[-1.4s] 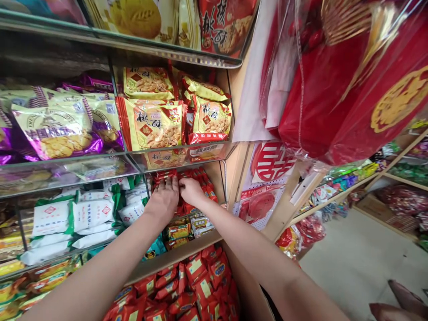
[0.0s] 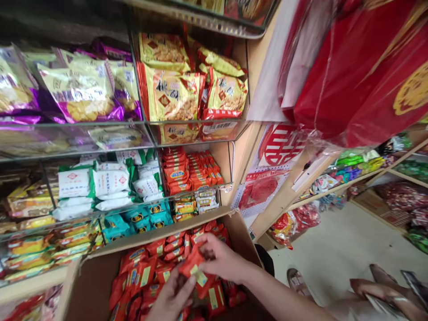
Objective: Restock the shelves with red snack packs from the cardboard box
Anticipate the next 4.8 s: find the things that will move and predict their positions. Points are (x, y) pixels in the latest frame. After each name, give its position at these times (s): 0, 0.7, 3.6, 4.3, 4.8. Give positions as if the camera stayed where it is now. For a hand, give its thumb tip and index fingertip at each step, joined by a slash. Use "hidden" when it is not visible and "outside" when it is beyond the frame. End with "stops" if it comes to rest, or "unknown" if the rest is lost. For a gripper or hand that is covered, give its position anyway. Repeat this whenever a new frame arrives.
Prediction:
red snack pack: (196, 270) (186, 264) (178, 181) (177, 183) (175, 178)
left hand: (192, 272)/(192, 267) (173, 256)/(170, 257) unknown
right hand: (203, 276)/(195, 253) (200, 235)/(204, 250) (183, 178)/(188, 174) (178, 181)/(186, 176) (185, 177)/(189, 178)

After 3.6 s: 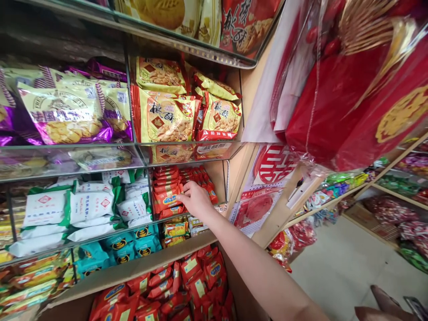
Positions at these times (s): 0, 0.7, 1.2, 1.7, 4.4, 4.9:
right hand: (177, 196)/(182, 191) (170, 199)/(180, 193) (178, 194)/(183, 196) (176, 192)/(179, 194) (187, 274)/(191, 292) (188, 270)/(183, 288)

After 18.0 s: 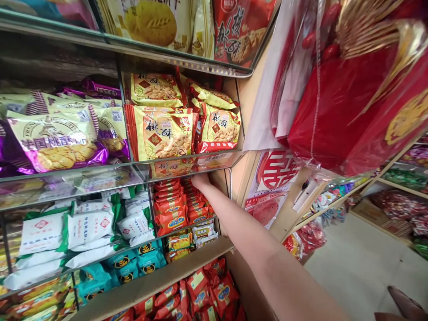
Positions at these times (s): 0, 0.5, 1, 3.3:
right hand: (191, 173)/(188, 167) (191, 176)/(188, 168) outside (197, 292)/(198, 315)

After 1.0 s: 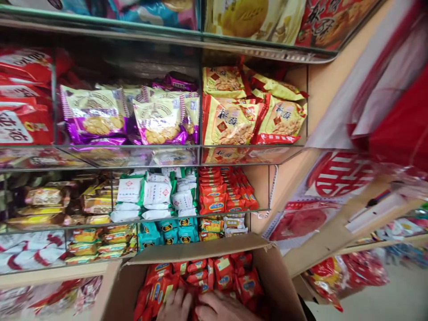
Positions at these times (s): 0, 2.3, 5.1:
red snack pack: hidden (218, 289) (230, 171)
left hand: (181, 316)/(189, 289) (217, 300)/(213, 264) unknown
right hand: (205, 316)/(201, 312) (232, 265)/(232, 284) (238, 185)/(230, 176)

